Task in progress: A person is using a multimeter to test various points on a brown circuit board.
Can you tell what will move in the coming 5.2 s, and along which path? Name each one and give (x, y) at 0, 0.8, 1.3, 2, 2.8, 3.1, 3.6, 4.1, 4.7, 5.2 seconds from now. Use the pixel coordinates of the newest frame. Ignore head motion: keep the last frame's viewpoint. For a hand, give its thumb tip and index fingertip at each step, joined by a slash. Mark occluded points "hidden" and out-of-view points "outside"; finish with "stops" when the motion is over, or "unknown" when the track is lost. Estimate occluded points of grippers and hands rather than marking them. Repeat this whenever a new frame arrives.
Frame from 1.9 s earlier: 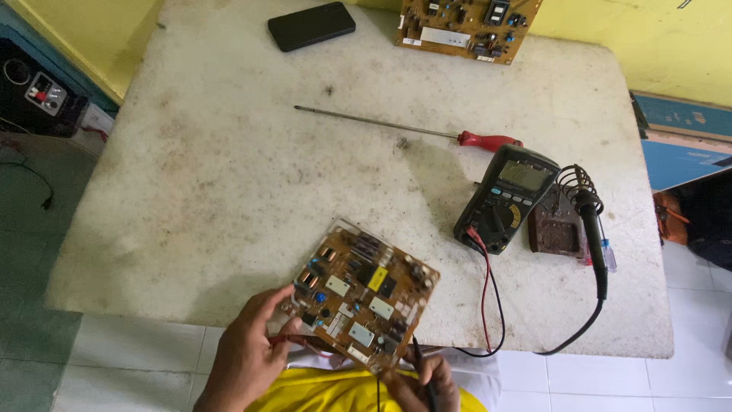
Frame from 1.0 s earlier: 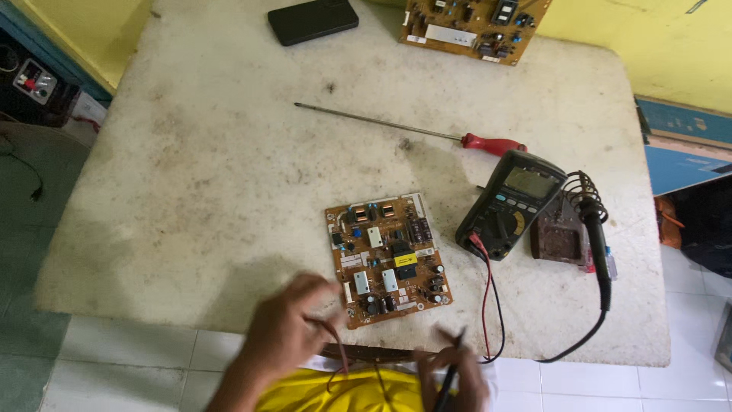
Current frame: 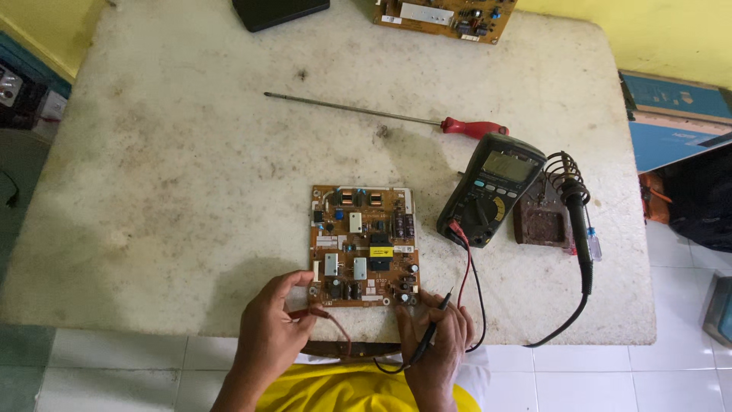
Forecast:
black multimeter probe: (430, 330) (426, 320) (426, 314) (427, 313) (426, 308) (422, 307) (443, 321) (429, 340) (448, 272) (445, 279)
red multimeter probe: (297, 314) (302, 314) (305, 313) (312, 317) (338, 321) (346, 320) (339, 325) (334, 326) (336, 318) (338, 320)
left hand: (316, 308)/(310, 278) (315, 312)/(317, 278) (315, 314)/(320, 278) (315, 324)/(320, 288) (348, 300)/(339, 289) (353, 301)/(337, 297) (352, 306)/(342, 283) (350, 307)/(343, 283) stops
right hand: (400, 309)/(423, 324) (416, 309)/(408, 297) (422, 304)/(415, 308) (426, 303)/(411, 292) (424, 302)/(413, 293) (417, 303)/(409, 286) (431, 313)/(421, 286) (421, 333)/(419, 320) (433, 262)/(433, 279) (432, 277)/(438, 281)

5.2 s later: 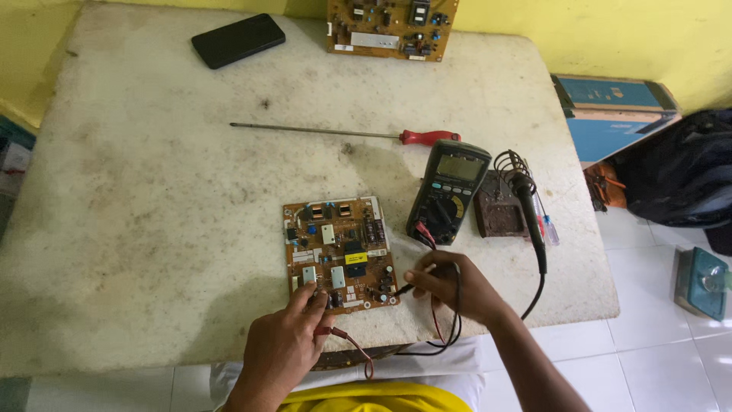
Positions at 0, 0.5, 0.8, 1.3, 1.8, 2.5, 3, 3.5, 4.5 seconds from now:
red multimeter probe: (323, 331) (315, 333) (339, 378) (382, 352) (419, 330) (388, 327) stops
left hand: (329, 319)/(323, 295) (331, 321)/(324, 295) (334, 377)/(354, 346) (379, 397)/(376, 335) (294, 231)/(289, 198) (320, 238)/(318, 208) (281, 215)/(296, 203) (279, 217)/(287, 206) (283, 216)/(283, 215)
right hand: (406, 277)/(413, 280) (445, 293)/(451, 269) (371, 372)/(370, 374) (368, 399)/(375, 380) (411, 331)/(434, 335) (384, 325)/(392, 333) stops

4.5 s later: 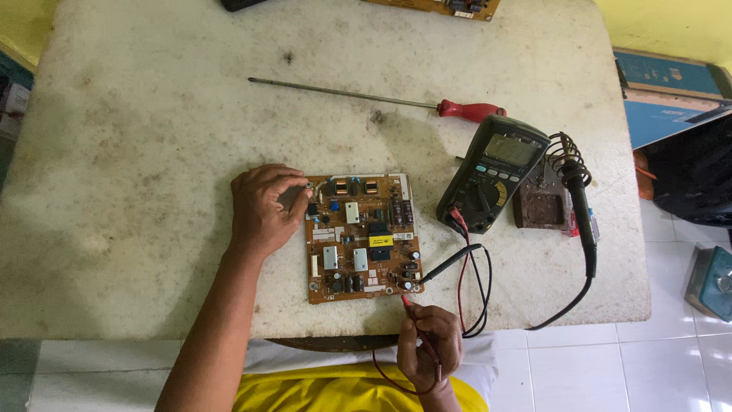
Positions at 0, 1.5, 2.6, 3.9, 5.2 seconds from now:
red multimeter probe: (416, 323) (415, 304) (413, 309) (406, 306) (411, 292)
right hand: (412, 319)/(419, 329) (410, 304)/(413, 306) (403, 305)/(406, 308) (400, 304)/(395, 307) (405, 288)/(405, 290)

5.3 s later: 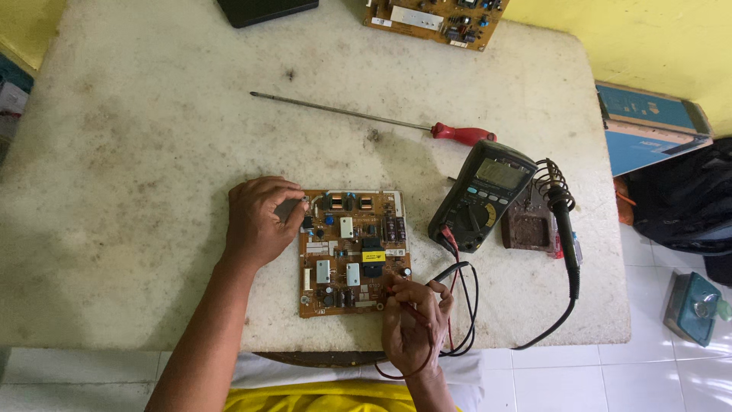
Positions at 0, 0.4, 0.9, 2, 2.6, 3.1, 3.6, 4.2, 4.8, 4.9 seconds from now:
right hand: (396, 300)/(396, 302) (395, 302)/(394, 299) (392, 302)/(388, 302) (402, 291)/(400, 291) (400, 288)/(396, 285) (398, 294)/(396, 285) (400, 291)/(397, 285) (401, 297)/(395, 292) (397, 290)/(394, 282) (397, 291)/(394, 283)

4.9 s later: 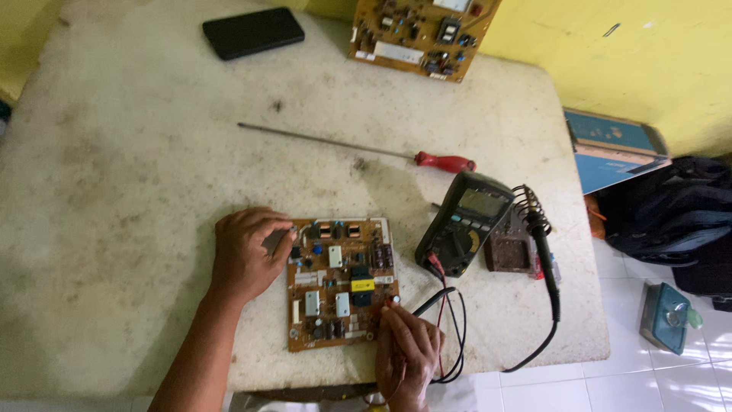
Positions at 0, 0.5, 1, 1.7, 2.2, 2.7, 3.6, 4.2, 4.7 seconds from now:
right hand: (385, 320)/(382, 312) (384, 318)/(384, 309) (385, 320)/(383, 308) (396, 327)/(394, 323) (393, 325)/(390, 318) (393, 325)/(389, 318) (373, 330)/(375, 327) stops

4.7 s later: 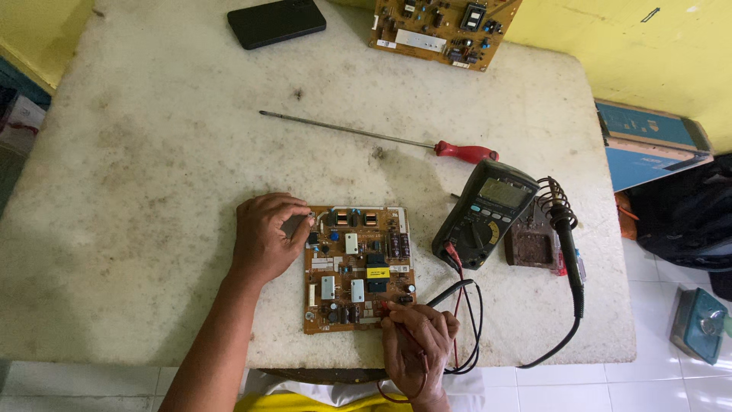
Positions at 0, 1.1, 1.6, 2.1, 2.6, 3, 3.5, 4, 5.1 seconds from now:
right hand: (388, 319)/(390, 319) (388, 320)/(390, 319) (387, 324)/(385, 324) (388, 325)/(382, 323) (388, 325)/(382, 322) (386, 324)/(381, 323) (385, 322)/(381, 322) (380, 318)/(384, 312) (374, 321)/(374, 312)

